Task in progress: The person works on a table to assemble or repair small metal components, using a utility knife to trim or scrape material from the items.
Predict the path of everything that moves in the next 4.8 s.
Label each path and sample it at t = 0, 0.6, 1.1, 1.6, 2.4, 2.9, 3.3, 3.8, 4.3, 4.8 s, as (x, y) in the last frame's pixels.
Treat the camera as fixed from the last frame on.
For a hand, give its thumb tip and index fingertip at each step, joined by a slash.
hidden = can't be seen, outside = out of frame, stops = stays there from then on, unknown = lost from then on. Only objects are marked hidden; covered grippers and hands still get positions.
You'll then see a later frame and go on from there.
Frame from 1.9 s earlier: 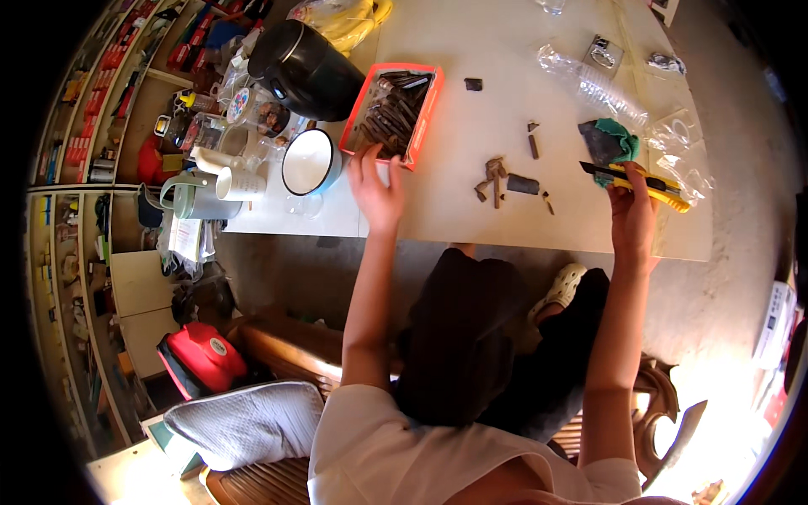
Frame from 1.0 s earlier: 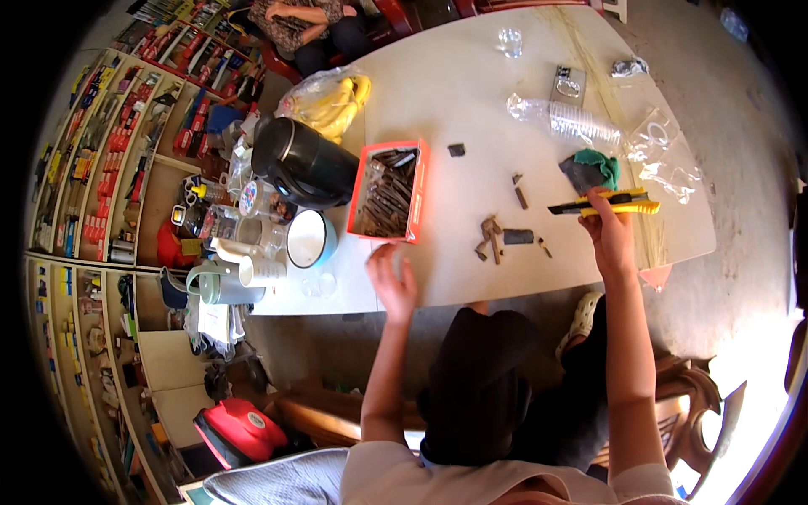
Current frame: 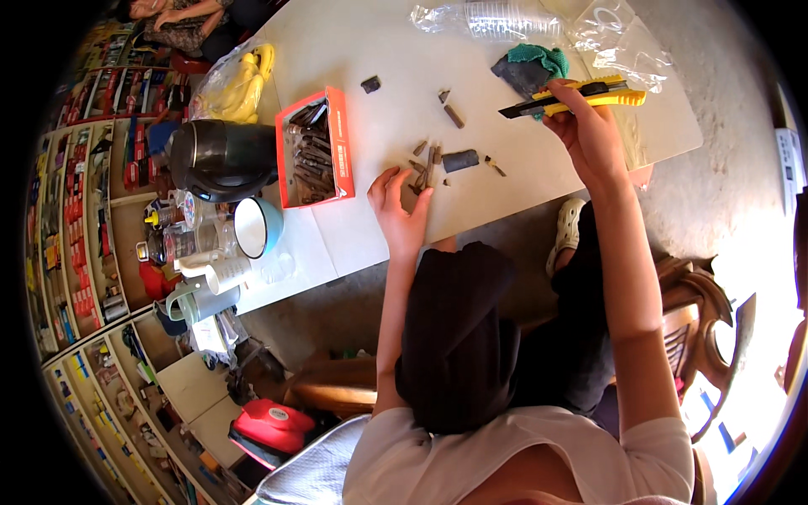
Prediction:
yellow utility knife: (577, 97) (577, 98) (576, 98) (591, 95) (535, 119) (518, 135) (511, 148) (494, 167) (481, 183) (500, 155)
thin small metal component: (495, 165) (495, 165) (495, 165) (502, 148) (471, 151) (464, 154) (468, 164) (458, 167) (451, 175) (462, 166)
left hand: (426, 193)/(409, 174) (435, 185)/(426, 171) (444, 167)/(446, 157) (496, 166)/(497, 154) (469, 164)/(471, 139) (470, 171)/(468, 141) (474, 178)/(463, 151) (467, 171)/(455, 161) (455, 176)/(451, 168) (456, 169)/(450, 165)
right hand: (558, 85)/(549, 83) (558, 86)/(551, 86) (557, 86)/(548, 84) (568, 82)/(560, 82) (513, 148)/(519, 80) (510, 146)/(528, 133) (507, 165)/(519, 143) (497, 183)/(492, 150) (487, 199)/(488, 168) (491, 173)/(487, 153)

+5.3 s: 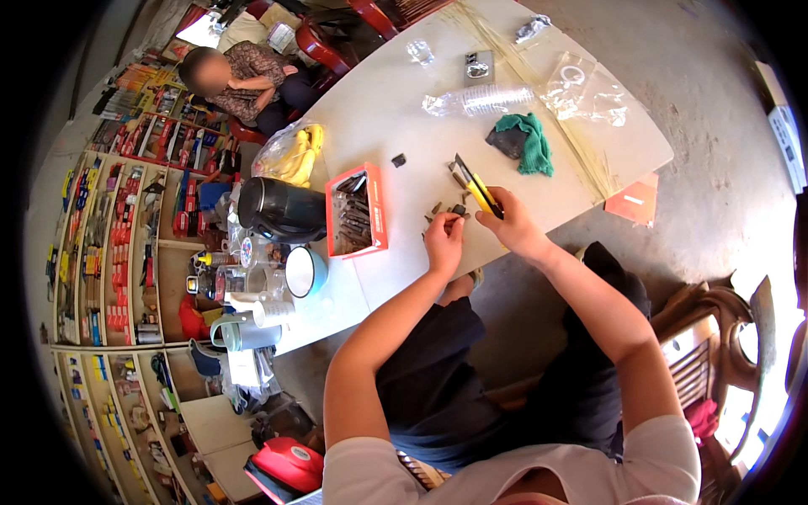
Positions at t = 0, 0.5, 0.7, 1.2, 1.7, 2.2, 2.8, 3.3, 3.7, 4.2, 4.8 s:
yellow utility knife: (480, 189) (477, 219) (464, 232) (494, 252) (521, 241) (496, 269) (496, 265) (494, 262) stops
thin small metal component: (460, 218) (465, 216) (466, 223) (477, 234) (481, 232) (477, 244) stops
left hand: (460, 221)/(457, 221) (464, 219)/(461, 219) (465, 223)/(463, 222) (476, 237)/(471, 235) (478, 237)/(474, 234) (472, 249)/(470, 243) (476, 249)/(471, 248) stops
right hand: (478, 216)/(481, 197) (491, 220)/(474, 217) (481, 240)/(462, 230) (512, 255)/(496, 265) (514, 249)/(518, 253) (496, 282)/(504, 267) (497, 278)/(506, 262) (499, 277)/(509, 266) (494, 273)/(495, 247) stops

